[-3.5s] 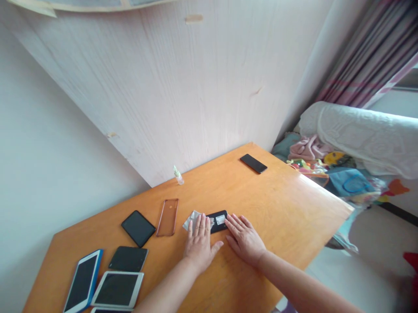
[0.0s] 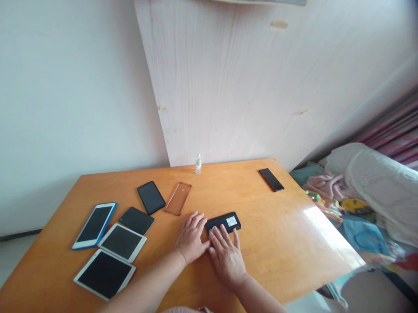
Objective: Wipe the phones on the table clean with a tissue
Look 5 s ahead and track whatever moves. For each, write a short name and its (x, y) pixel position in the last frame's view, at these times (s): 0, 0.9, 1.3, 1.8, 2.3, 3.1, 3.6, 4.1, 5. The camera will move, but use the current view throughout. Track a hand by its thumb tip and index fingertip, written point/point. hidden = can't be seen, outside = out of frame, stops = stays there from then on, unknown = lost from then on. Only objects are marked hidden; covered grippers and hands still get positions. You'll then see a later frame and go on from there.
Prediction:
white tissue: (227, 220) (223, 215) (228, 222) (231, 224) (223, 225) (220, 215) (213, 226) (208, 224) (221, 232)
right hand: (215, 245)/(212, 231) (221, 223)/(222, 212) (225, 236)/(222, 223) (229, 235)/(227, 223) (221, 236)/(220, 224) (219, 223)/(218, 215) (214, 238)/(212, 225) (209, 236)/(205, 226) (223, 246)/(220, 231)

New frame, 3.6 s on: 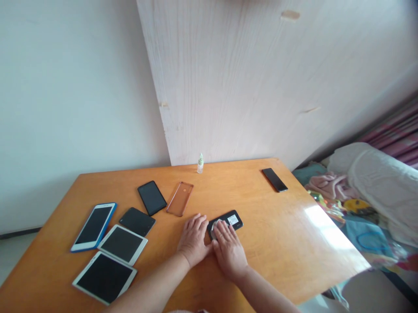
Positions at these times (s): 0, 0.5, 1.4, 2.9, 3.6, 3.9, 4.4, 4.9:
white tissue: (216, 227) (211, 226) (224, 233) (211, 224) (237, 219) (230, 227) (241, 221) (238, 227)
right hand: (217, 239)/(215, 226) (212, 238)/(208, 228) (226, 248)/(223, 233) (210, 236)/(208, 224) (234, 229)/(234, 218) (228, 241)/(229, 226) (233, 236)/(239, 223) (231, 239)/(238, 223)

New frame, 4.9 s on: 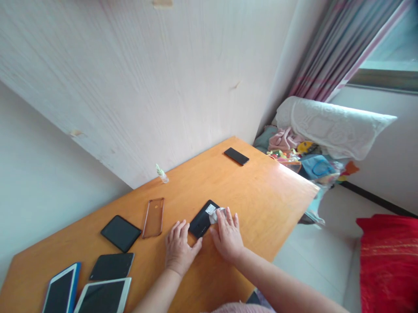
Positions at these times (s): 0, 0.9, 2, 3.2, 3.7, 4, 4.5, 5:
black phone with a white label: (204, 220) (213, 217) (213, 217) (213, 217) (212, 216) (213, 217) (216, 216) (212, 215)
white tissue: (217, 216) (222, 223) (223, 210) (220, 217) (221, 220) (223, 208) (235, 215) (224, 205)
left hand: (197, 238)/(190, 225) (208, 232)/(211, 215) (210, 234)/(210, 215) (209, 234)/(210, 215) (210, 234)/(210, 215) (209, 234)/(210, 216) (211, 229)/(216, 212) (209, 226)/(208, 212)
right hand: (214, 230)/(216, 213) (220, 232)/(221, 215) (218, 219)/(223, 202) (215, 231)/(218, 213) (219, 233)/(219, 213) (221, 219)/(222, 204) (237, 225)/(233, 210) (225, 212)/(223, 200)

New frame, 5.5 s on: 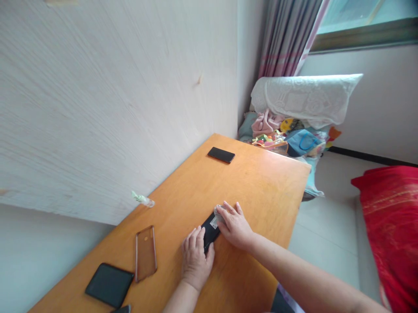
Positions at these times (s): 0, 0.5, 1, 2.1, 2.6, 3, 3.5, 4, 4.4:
black phone with a white label: (210, 231) (211, 232) (206, 241) (205, 246) stops
white tissue: (219, 214) (221, 217) (229, 244) (209, 231) (229, 258) (217, 250) (213, 264) (204, 240) hidden
left hand: (208, 244)/(205, 230) (208, 246)/(205, 230) (207, 245)/(205, 230) (211, 253)/(202, 236) (205, 256)/(203, 236) (215, 264)/(201, 245) (218, 269)/(200, 252) (216, 269)/(198, 251) (213, 269)/(198, 254)
right hand: (222, 225)/(217, 211) (223, 229)/(218, 213) (235, 257)/(224, 238) (214, 241)/(205, 228) (240, 268)/(225, 256) (222, 251)/(218, 250) (216, 264)/(213, 264) (213, 252)/(210, 251) (214, 264)/(201, 253)

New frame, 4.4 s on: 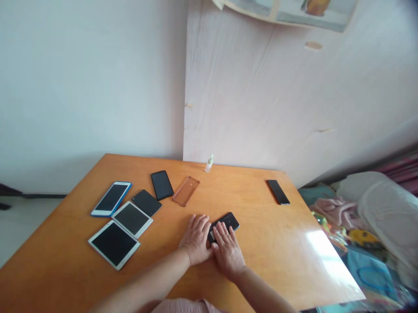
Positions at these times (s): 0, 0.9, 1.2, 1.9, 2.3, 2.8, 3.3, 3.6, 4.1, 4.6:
right hand: (216, 242)/(214, 227) (223, 236)/(221, 222) (215, 246)/(211, 230) (217, 227)/(215, 214) (220, 221)/(217, 210) (224, 234)/(224, 219) (220, 247)/(216, 231) (224, 227)/(224, 214) (219, 225)/(219, 213) (221, 244)/(216, 228)

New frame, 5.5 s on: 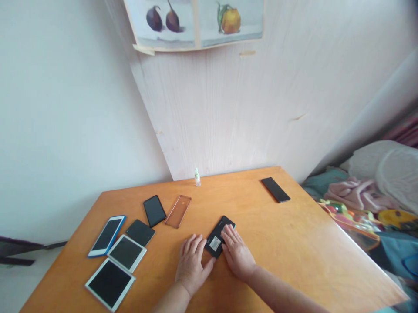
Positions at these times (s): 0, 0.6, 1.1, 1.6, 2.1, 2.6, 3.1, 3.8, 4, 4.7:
black phone with a white label: (220, 237) (219, 237) (218, 237) (213, 233) stops
white tissue: hidden hidden hidden (230, 229) (228, 226) (225, 223) (215, 237) (209, 238) (215, 224) (201, 237)
left hand: (209, 258)/(207, 241) (215, 259)/(209, 248) (208, 252)/(210, 251) (196, 234)/(200, 237) (207, 244)/(200, 229) (210, 248)/(202, 231) (206, 252)/(201, 230) (206, 252)/(199, 230) stops
right hand: (225, 246)/(221, 234) (232, 239)/(225, 236) (234, 218)/(230, 221) (233, 225)/(230, 225) (231, 223)/(230, 224) (227, 222)/(226, 222) (219, 250)/(214, 236) (212, 251)/(210, 236) (217, 237)/(214, 225) (205, 247)/(201, 235)

